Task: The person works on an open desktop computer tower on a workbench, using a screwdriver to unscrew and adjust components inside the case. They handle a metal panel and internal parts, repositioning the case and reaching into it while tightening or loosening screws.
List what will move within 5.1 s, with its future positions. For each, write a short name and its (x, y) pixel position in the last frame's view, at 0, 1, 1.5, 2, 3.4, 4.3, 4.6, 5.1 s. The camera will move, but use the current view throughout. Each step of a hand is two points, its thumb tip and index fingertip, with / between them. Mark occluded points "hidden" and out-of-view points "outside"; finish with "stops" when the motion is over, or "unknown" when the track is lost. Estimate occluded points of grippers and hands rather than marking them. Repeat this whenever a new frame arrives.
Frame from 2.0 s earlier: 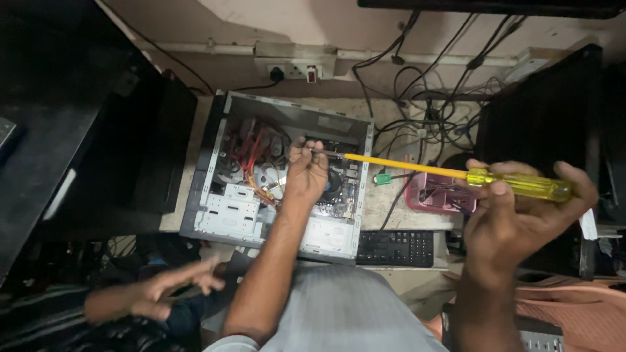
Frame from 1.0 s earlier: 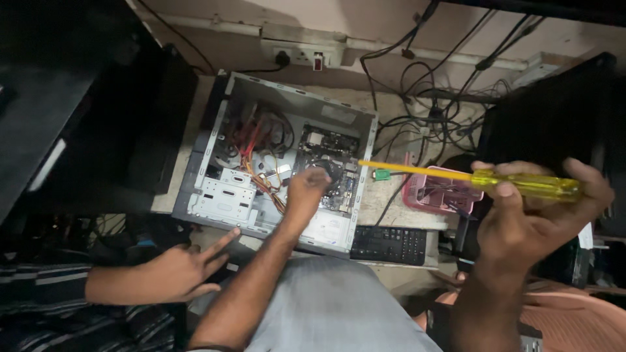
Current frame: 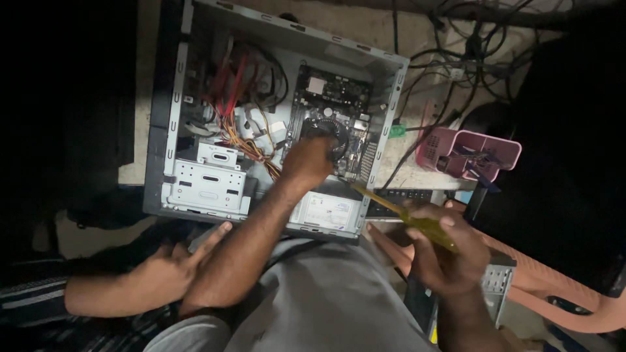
yellow screwdriver: (401, 211) (380, 214) (383, 218) (400, 242) (405, 253) (390, 240) (387, 236) (398, 256)
left hand: (325, 162)/(336, 143) (307, 131)/(307, 112) (287, 114)/(283, 105) (281, 127)/(284, 117) (299, 128)/(295, 120) (306, 132)/(307, 108) (308, 130)/(313, 110) (312, 133)/(316, 118)
right hand: (415, 232)/(443, 215) (392, 229)/(411, 220) (382, 225)/(388, 222) (409, 254)/(412, 239) (413, 264)/(416, 247) (397, 242)/(404, 218) (390, 243)/(392, 212) (402, 262)/(398, 255)

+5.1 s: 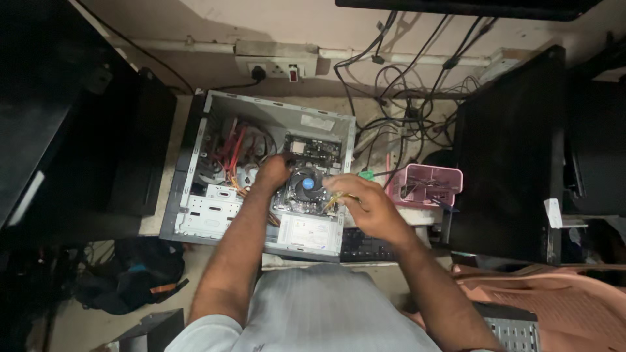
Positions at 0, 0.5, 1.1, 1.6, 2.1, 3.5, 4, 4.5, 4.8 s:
yellow screwdriver: (336, 198) (395, 186) (366, 186) (357, 197) stops
open computer tower case: (260, 176) (260, 176) (260, 176) (260, 176) (260, 176) (274, 174) (271, 165) (278, 162) (278, 162)
black cable with green connector: (366, 176) (366, 176) (366, 176) (364, 176) (361, 177) (358, 196) (371, 204) (349, 174) (357, 185)
left hand: (292, 167)/(294, 157) (292, 168)/(297, 155) (291, 169)/(295, 155) (289, 173)/(288, 163) (296, 150)/(294, 152) (365, 200)/(352, 203) (363, 178)/(351, 182) (350, 176)/(339, 169) (291, 185)/(284, 177)
right hand: (339, 201)/(332, 189) (424, 214)/(442, 201) (367, 204)/(373, 195) (372, 193)/(368, 181) (375, 185)/(368, 167) (367, 199)/(373, 186) (388, 208)/(384, 193) (370, 177)/(364, 169) (376, 174)/(369, 165)

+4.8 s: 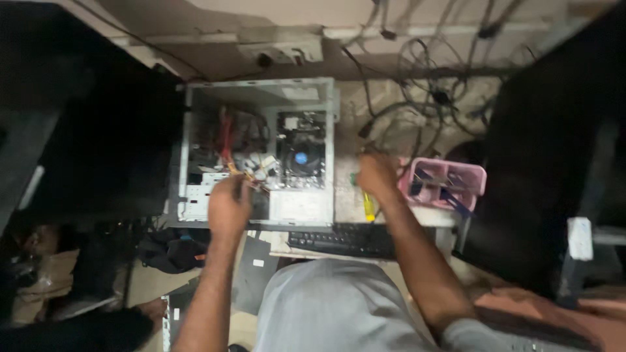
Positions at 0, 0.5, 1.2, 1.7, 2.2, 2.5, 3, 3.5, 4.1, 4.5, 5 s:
open computer tower case: (254, 156) (239, 152) (235, 146) (235, 146) (235, 146) (235, 146) (235, 146) (235, 146) (235, 146) (233, 144) (235, 141)
bundle of red and multicolored wires: (228, 142) (228, 142) (220, 135) (238, 141) (231, 137) (224, 137) (204, 125) (224, 134) stops
gray internal cable with connector: hidden hidden hidden hidden hidden hidden (211, 115) (214, 106) (225, 97) (248, 103) (251, 104)
left hand: (248, 184)/(243, 176) (249, 196)/(251, 192) (185, 139)/(186, 135) (172, 161)/(171, 149) (239, 169)/(243, 163) (249, 136)/(249, 131) (224, 123)/(228, 111) (221, 114)/(221, 96) (264, 112)/(268, 109) (293, 110)/(296, 106) (300, 112)/(300, 107)
right hand: (363, 172)/(357, 160) (249, 196)/(259, 186) (243, 172)/(248, 168) (230, 117)/(238, 106) (193, 121)/(201, 112) (181, 131)/(185, 123) (142, 139)/(132, 109) (227, 122)/(234, 107) (290, 110)/(298, 94) (300, 121)/(312, 110) (300, 117)/(308, 111)

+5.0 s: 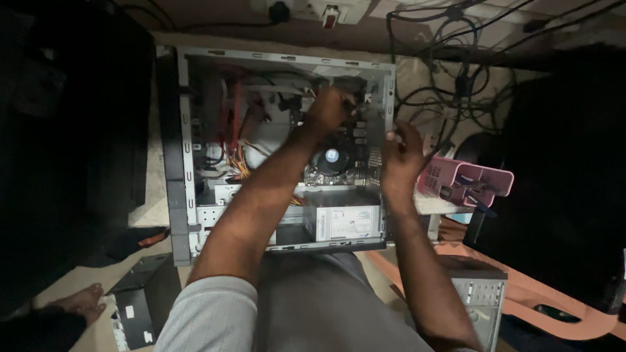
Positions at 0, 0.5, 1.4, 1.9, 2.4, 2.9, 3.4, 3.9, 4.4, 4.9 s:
open computer tower case: (282, 154) (277, 152) (271, 148) (271, 149) (271, 146) (271, 146) (271, 149) stops
left hand: (356, 110)/(358, 104) (351, 115)/(352, 110) (346, 116)/(351, 109) (352, 121)/(353, 118) (354, 113)/(363, 100) (354, 116)/(360, 106) (355, 117)/(358, 112) (347, 123)/(353, 116) (351, 116)/(353, 114) (353, 123)/(354, 119)
right hand: (389, 134)/(394, 124) (389, 132)/(395, 124) (383, 132)/(379, 126) (378, 131)/(377, 127) (384, 129)/(379, 126) (381, 129)/(378, 126) (383, 129)/(377, 134) (384, 131)/(381, 133) (381, 130)/(378, 134) (380, 130)/(374, 137)

